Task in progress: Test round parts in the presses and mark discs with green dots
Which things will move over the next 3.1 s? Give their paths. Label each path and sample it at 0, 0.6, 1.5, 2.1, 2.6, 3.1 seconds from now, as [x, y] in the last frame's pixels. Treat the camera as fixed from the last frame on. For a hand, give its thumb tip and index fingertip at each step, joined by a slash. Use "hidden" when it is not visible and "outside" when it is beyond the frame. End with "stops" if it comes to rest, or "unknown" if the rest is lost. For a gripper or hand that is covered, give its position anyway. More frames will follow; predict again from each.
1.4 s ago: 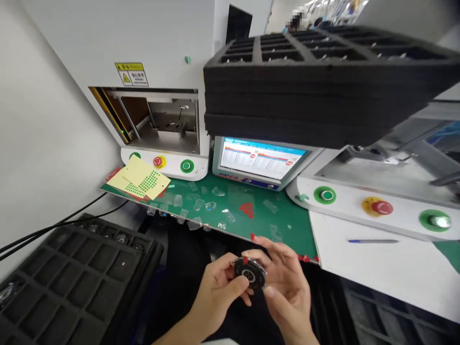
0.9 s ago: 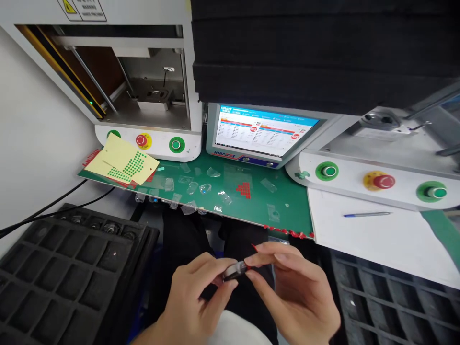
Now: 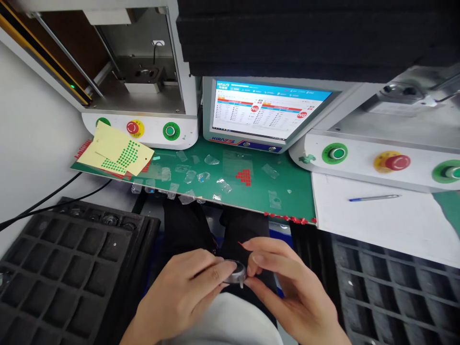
round black and silver watch case: [234, 274] [236, 274] [182, 233] [166, 231] [193, 237] [194, 243]
clear plastic film piece: [187, 197] [187, 197] [187, 197] [189, 205] [204, 244] [196, 240]
left hand: [223, 277]/[236, 268] [223, 279]/[236, 269] [175, 240]/[181, 232] [165, 230]/[167, 228] [191, 225]/[200, 231] [200, 239]/[204, 235]
right hand: [254, 276]/[253, 263] [256, 281]/[264, 276] [194, 235]/[200, 225] [179, 208]/[181, 220] [197, 251]/[213, 271] [191, 253]/[210, 272]

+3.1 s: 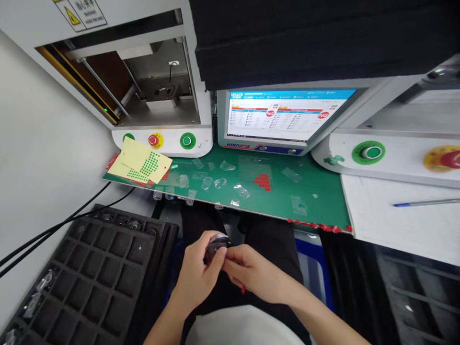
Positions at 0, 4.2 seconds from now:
left hand: [222, 244]/[225, 241] [92, 255]/[97, 258]

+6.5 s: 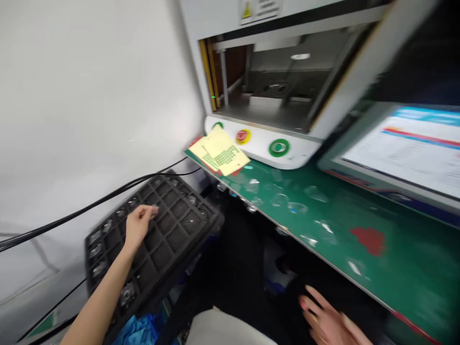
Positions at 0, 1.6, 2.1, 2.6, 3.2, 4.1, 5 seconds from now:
round black and silver watch case: hidden hidden [130, 206] [231, 262] outside outside outside
left hand: [157, 203]/[158, 207] [138, 206]/[135, 204] [136, 198]/[132, 198] [245, 264]/[247, 260] outside outside outside/[421, 331]

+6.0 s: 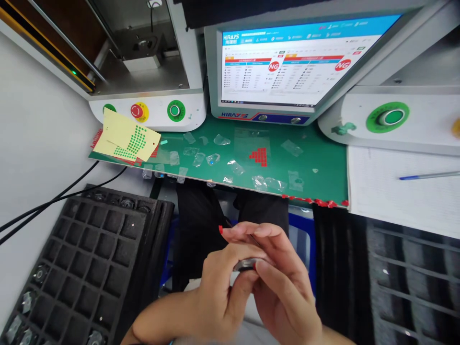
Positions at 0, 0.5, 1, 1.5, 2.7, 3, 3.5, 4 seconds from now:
round black and silver watch case: [249, 265] [257, 268] [263, 267] [251, 262] [244, 272] [243, 272] [251, 276] [254, 283]
left hand: [254, 277]/[268, 258] [262, 279]/[279, 258] [271, 276]/[281, 257] [247, 243]/[265, 262] [241, 242]/[254, 278] [239, 247]/[247, 273] [241, 247]/[258, 276] [246, 248]/[266, 289]
right hand: [260, 257]/[258, 238] [268, 258]/[268, 244] [272, 256]/[267, 247] [280, 259]/[259, 231] [244, 291]/[258, 239] [243, 292]/[256, 239] [254, 299]/[264, 242] [254, 309]/[245, 248]

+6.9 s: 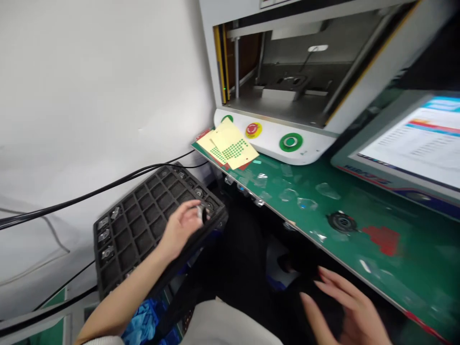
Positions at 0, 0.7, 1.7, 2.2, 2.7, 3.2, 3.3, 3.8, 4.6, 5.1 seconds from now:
round black and silver watch case: [203, 214] outside [378, 333] [401, 340] [394, 337] [389, 330] [370, 300] [388, 334] outside outside
left hand: [204, 216]/[197, 203] outside/[369, 336] outside/[393, 315] outside/[421, 339] outside [361, 340]/[401, 314] [348, 289]/[393, 302] [397, 325]/[365, 336] outside outside

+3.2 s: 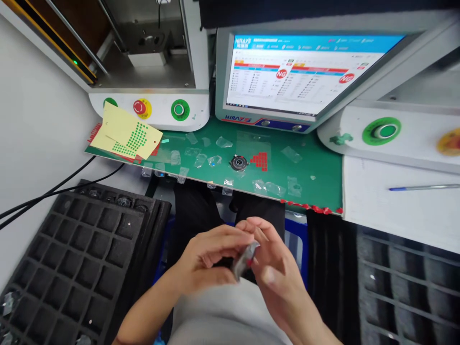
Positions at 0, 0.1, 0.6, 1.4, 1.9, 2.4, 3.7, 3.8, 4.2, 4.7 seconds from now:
round black and silver watch case: [245, 260] [236, 240] [245, 259] [266, 271] [278, 295] [281, 292] [277, 313] [275, 313] [288, 281] [320, 239]
left hand: [238, 279]/[252, 237] [226, 240]/[251, 228] [255, 244]/[250, 261] [272, 286]/[293, 264] [271, 262]/[288, 288] [275, 253]/[292, 301] [265, 268]/[304, 292] [263, 268]/[296, 295] [274, 237]/[295, 261] [238, 165]/[249, 158]
right hand: [265, 267]/[254, 223] [278, 253]/[265, 221] [264, 246]/[253, 235] [281, 259]/[278, 266] [266, 299]/[319, 311] [282, 317]/[330, 322] unknown

